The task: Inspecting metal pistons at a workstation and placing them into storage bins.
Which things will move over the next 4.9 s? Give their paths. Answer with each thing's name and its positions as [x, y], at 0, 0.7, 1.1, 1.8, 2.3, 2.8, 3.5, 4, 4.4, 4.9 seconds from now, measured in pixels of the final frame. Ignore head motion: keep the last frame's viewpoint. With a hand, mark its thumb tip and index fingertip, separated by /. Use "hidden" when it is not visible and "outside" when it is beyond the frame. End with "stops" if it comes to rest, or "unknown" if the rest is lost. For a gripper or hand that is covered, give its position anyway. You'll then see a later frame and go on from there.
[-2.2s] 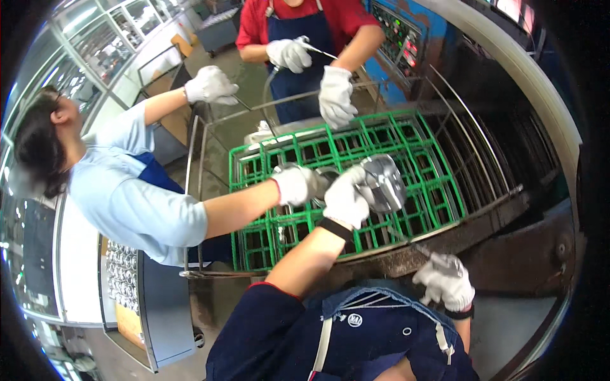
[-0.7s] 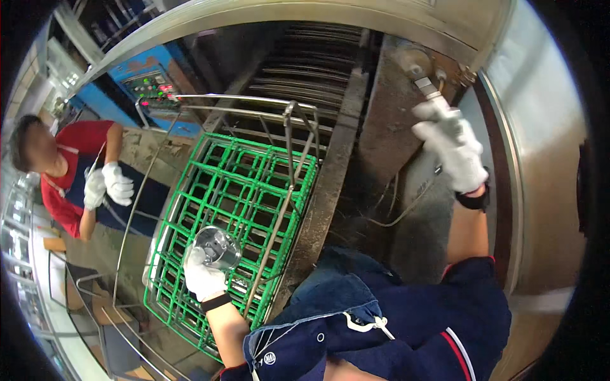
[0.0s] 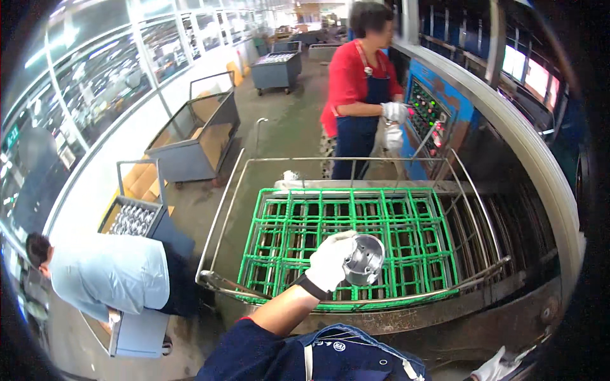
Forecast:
shiny metal piston: [363, 259] [332, 311] [275, 329] [194, 324] [151, 322] [126, 319] [104, 342] [127, 348] [125, 345] hidden
left hand: [353, 242]/[356, 233] [316, 289]/[332, 271] [259, 315]/[266, 300] [180, 317]/[180, 311] [142, 319]/[141, 316] [120, 318]/[120, 321] [104, 337]/[104, 334] [131, 349]/[130, 350] [124, 346]/[124, 348] [98, 276]/[97, 274]
right hand: [508, 342]/[527, 351] [356, 298]/[360, 286] [347, 287]/[364, 296] [216, 331]/[220, 314] [171, 316]/[175, 306] [159, 273]/[166, 271] [141, 287]/[149, 286] [152, 297]/[160, 297] [151, 291]/[159, 296] [203, 321]/[208, 325]

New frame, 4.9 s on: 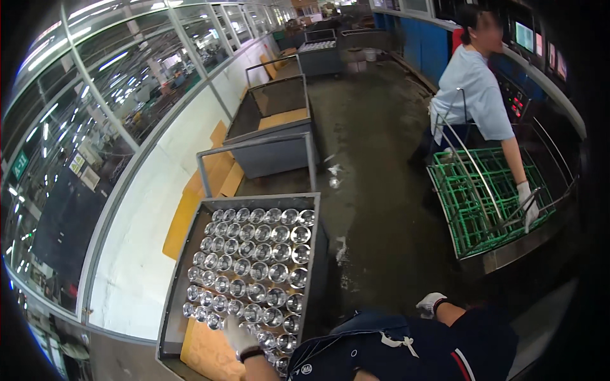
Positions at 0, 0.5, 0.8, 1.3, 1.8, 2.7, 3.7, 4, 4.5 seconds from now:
left hand: [240, 321]/[235, 316] [517, 252]/[515, 239] [572, 240]/[570, 246] [543, 189]/[537, 178] [503, 86]/[499, 95] [464, 254]/[451, 254] [476, 278]/[465, 281] [468, 292]/[456, 295] [474, 304]/[466, 307]
right hand: [417, 310]/[422, 313] [437, 345]/[439, 347] [435, 346]/[435, 349] [434, 348]/[433, 354] [448, 310]/[449, 307] [481, 305]/[478, 311] [513, 298]/[513, 295] [545, 277]/[543, 287] unknown

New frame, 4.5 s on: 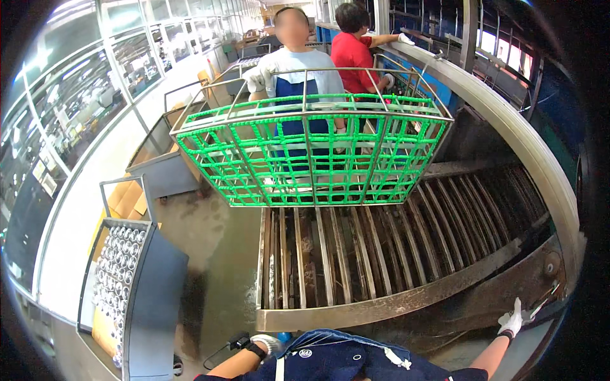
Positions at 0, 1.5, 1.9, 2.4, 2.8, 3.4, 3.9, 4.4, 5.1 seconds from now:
left hand: [279, 350]/[275, 349] [271, 353]/[269, 352] [271, 341]/[267, 345] [272, 348]/[271, 349] [272, 346]/[269, 347] [265, 346]/[262, 347] [268, 339]/[264, 342] [275, 344]/[269, 345] [272, 343]/[268, 345]
right hand: [517, 299]/[517, 303] [393, 347]/[396, 342] [383, 351]/[387, 353] [382, 341]/[387, 341] [369, 341]/[372, 337] [380, 350]/[386, 353] [381, 342]/[385, 347] [388, 339]/[389, 345] [381, 340]/[382, 342]

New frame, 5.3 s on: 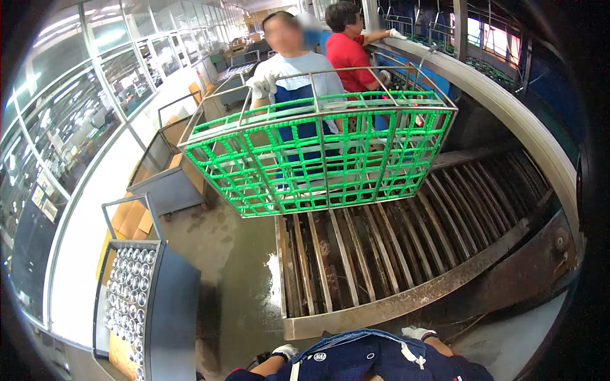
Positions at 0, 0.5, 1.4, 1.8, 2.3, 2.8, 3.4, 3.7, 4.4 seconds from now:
left hand: [299, 349]/[296, 350] [302, 348]/[293, 350] [311, 352]/[303, 355] [309, 357]/[302, 359] [308, 350]/[300, 351] [309, 357]/[303, 358] [319, 349]/[309, 352] [314, 355]/[306, 358] [313, 350]/[304, 353]
right hand: [403, 332]/[406, 332] [397, 331]/[401, 330] [418, 342]/[418, 340] [414, 335]/[417, 332] [411, 335]/[415, 329] [419, 342]/[422, 340] [413, 323]/[411, 329] [407, 323]/[406, 329] [420, 347]/[419, 337]

